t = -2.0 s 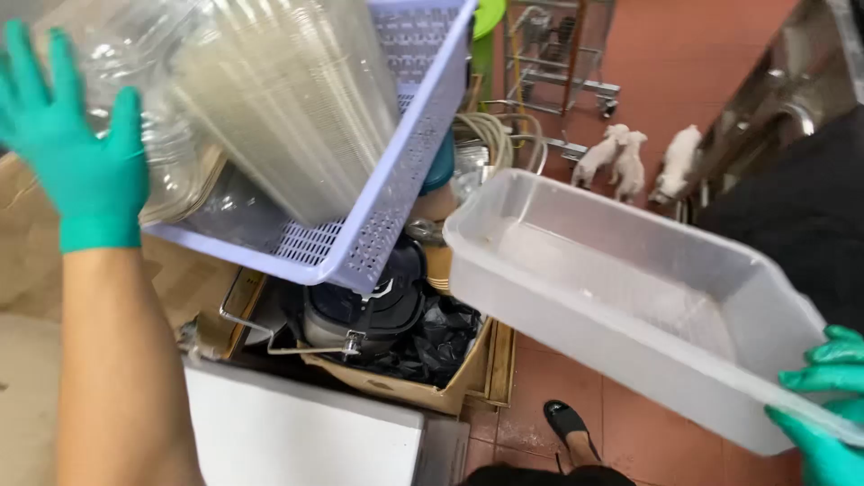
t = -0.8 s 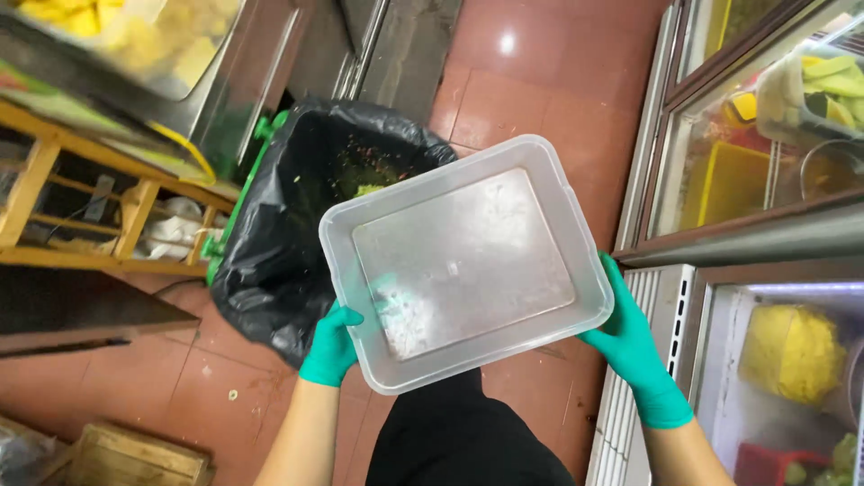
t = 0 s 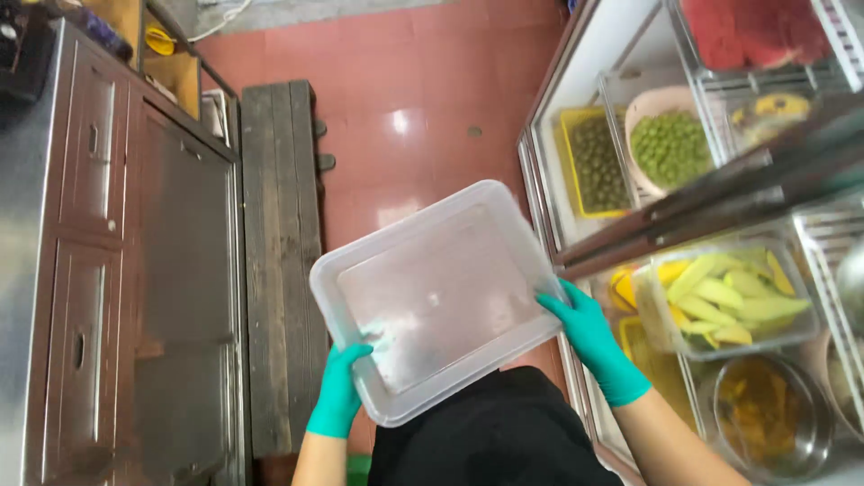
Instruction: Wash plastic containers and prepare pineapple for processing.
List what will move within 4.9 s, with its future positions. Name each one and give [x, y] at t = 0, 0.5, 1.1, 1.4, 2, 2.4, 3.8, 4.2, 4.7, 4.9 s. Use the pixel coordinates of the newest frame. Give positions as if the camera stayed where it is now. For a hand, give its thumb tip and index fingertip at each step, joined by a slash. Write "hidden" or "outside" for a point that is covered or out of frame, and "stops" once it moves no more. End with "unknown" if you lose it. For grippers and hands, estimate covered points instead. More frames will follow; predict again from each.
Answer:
large clear plastic tub: [435, 300] [387, 13] outside outside outside outside outside outside outside outside
left hand: [365, 347]/[367, 326] [315, 11]/[323, 24] outside outside outside outside outside outside outside outside
right hand: [544, 300]/[543, 277] [473, 14]/[484, 10] outside outside outside outside outside outside outside outside

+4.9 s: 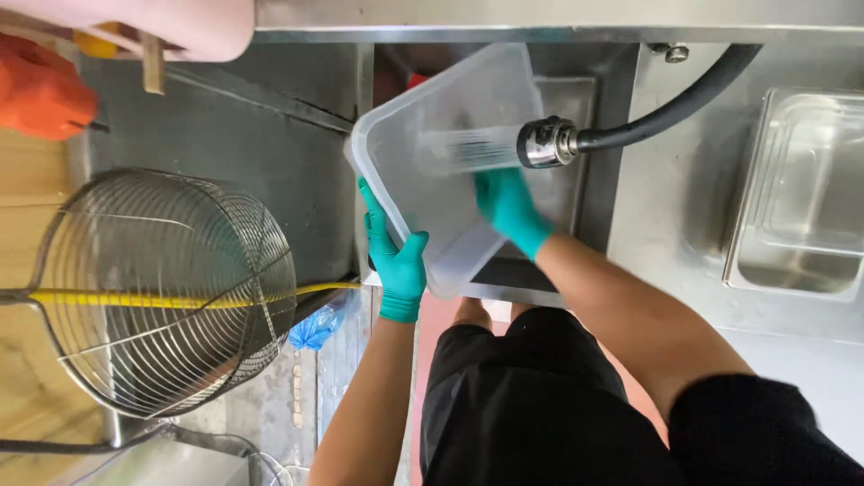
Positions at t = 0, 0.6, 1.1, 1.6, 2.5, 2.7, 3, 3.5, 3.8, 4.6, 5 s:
large clear plastic tub: [445, 165] [438, 145] [446, 150] [473, 183] [472, 181] [448, 169] [442, 174] [439, 208] [442, 220] [451, 215] [481, 198]
steel wool scrubber: [427, 217] [448, 194] [447, 217] [439, 162] [444, 225] [445, 237] [443, 167] [422, 222] [487, 116] [413, 184] [438, 165]
left hand: [424, 241]/[365, 182] [412, 220]/[354, 153] [427, 226]/[377, 160] [415, 243]/[386, 197] [428, 218]/[393, 185] [425, 215]/[373, 179] [435, 238]/[377, 193] [424, 266]/[370, 225] [421, 276]/[366, 229] [424, 252]/[377, 209] [430, 245]/[389, 211]
right hand: [480, 179]/[473, 184] [449, 200]/[444, 197] [443, 225]/[435, 214] [441, 185]/[428, 166] [426, 198]/[415, 190] [442, 241]/[436, 237] [442, 185]/[438, 173] [468, 195]/[453, 178] [471, 154]/[465, 154] [436, 190]/[428, 171] [445, 156]/[446, 142]

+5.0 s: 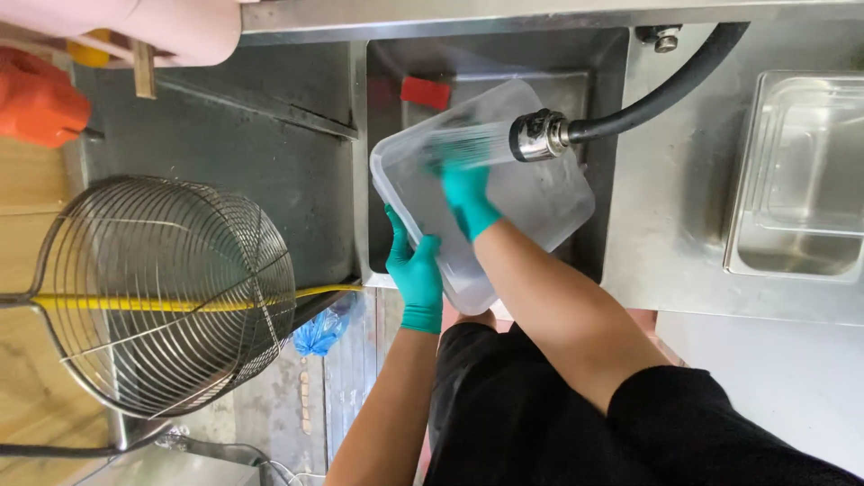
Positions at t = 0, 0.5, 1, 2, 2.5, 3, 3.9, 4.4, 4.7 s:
large clear plastic tub: [483, 192] [491, 191] [468, 182] [478, 174] [471, 181] [465, 188] [459, 367] outside outside
steel wool scrubber: [439, 159] [428, 168] [430, 177] [535, 199] [581, 209] [581, 209] [581, 209] hidden hidden
left hand: [434, 241]/[392, 208] [445, 229]/[406, 190] [435, 227]/[395, 182] [440, 272]/[424, 248] unknown
right hand: [446, 151]/[446, 136] [425, 145]/[430, 132] [454, 151]/[446, 147] [644, 36]/[610, 44] [457, 182]/[470, 175] [479, 182]/[472, 156] [565, 365]/[599, 354] outside outside

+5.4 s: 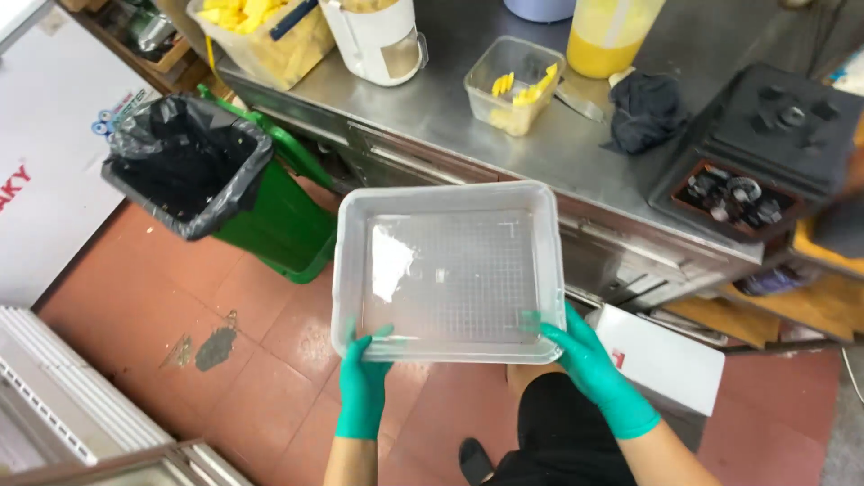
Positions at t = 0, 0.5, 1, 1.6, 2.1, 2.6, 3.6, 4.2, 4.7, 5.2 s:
large clear plastic tub: [447, 274] [461, 11] outside outside stops
pineapple chunks: hidden hidden hidden [516, 36] [504, 65] [485, 60] outside outside hidden hidden
ridged pineapple piece: hidden hidden hidden hidden hidden hidden outside outside [467, 54] [466, 55]
left hand: [365, 346]/[355, 323] [346, 74]/[355, 74] [328, 75]/[341, 79] [366, 103]/[378, 101] [372, 124]/[377, 122] [374, 112]/[373, 110] outside outside outside outside
right hand: [547, 335]/[543, 302] [526, 48]/[515, 46] outside [504, 40]/[517, 30] [481, 82]/[496, 62] [467, 74]/[478, 52] outside outside [466, 71]/[479, 53] [465, 70]/[477, 55]

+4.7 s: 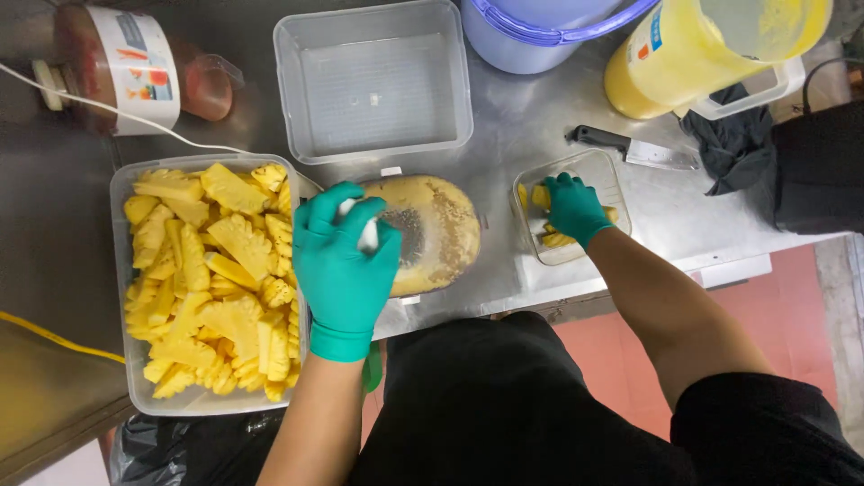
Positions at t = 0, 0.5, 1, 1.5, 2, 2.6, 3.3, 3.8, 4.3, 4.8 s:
white juicer pusher: [359, 224] [364, 234] [373, 233] [313, 242] [316, 237] [373, 229] [376, 231] [286, 261] [287, 254] [284, 246]
ridged pineapple piece: [540, 197] [539, 198] [548, 196] [385, 227] [361, 246] hidden hidden hidden hidden hidden
pineapple core sticks: [605, 219] [605, 219] [605, 219] [605, 219] [605, 219] [568, 211] [573, 220] [389, 206] [372, 216] hidden
left hand: [387, 230]/[383, 209] [386, 233]/[382, 222] [390, 231]/[388, 220] [336, 245]/[326, 219] [315, 232]/[302, 207] [392, 226]/[391, 212] [389, 225]/[388, 214] [302, 258]/[286, 236] [283, 261]/[265, 242] [282, 258]/[264, 239]
right hand: [549, 214]/[546, 182] [548, 214]/[547, 187] [551, 207]/[552, 187] [395, 241]/[395, 210] [371, 246]/[365, 219] [563, 215]/[561, 195] [565, 225]/[564, 209] [367, 213]/[372, 177] [356, 217]/[356, 184] [349, 238]/[343, 200]

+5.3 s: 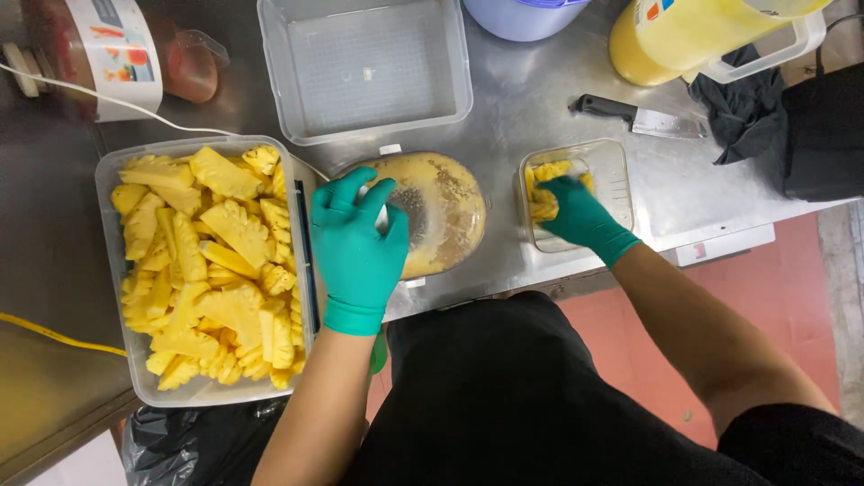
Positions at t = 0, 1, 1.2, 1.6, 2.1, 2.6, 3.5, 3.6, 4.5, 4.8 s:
white juicer pusher: [373, 211] [383, 213] [331, 211] [298, 265] [389, 210] [326, 226] [369, 215] [370, 216] [356, 225] [356, 225]
small clear square container: [576, 194] [576, 194] [576, 194] [576, 194] [576, 194] [576, 194] [576, 194] [576, 194] [576, 194] [558, 186]
ridged pineapple slices: [544, 197] [560, 189] [418, 198] [318, 212] [421, 196] [362, 229] hidden hidden hidden hidden
small pineapple scraps: hidden hidden hidden hidden hidden [525, 198] [532, 170] [530, 179] [532, 220] [522, 227]
left hand: [391, 213]/[387, 186] [388, 214]/[383, 195] [337, 228]/[322, 199] [250, 285]/[228, 265] [386, 227]/[379, 209] [329, 238]/[312, 209] [399, 213]/[397, 200] [399, 213]/[397, 200] [536, 260]/[515, 238] [531, 248]/[521, 224]
right hand: [544, 206]/[544, 177] [553, 194]/[546, 172] [430, 231]/[423, 194] [347, 217]/[362, 190] [455, 193]/[445, 181] [386, 220]/[386, 201] [520, 181]/[543, 161] [523, 187]/[536, 165] [532, 190]/[535, 182] [524, 231]/[513, 218]

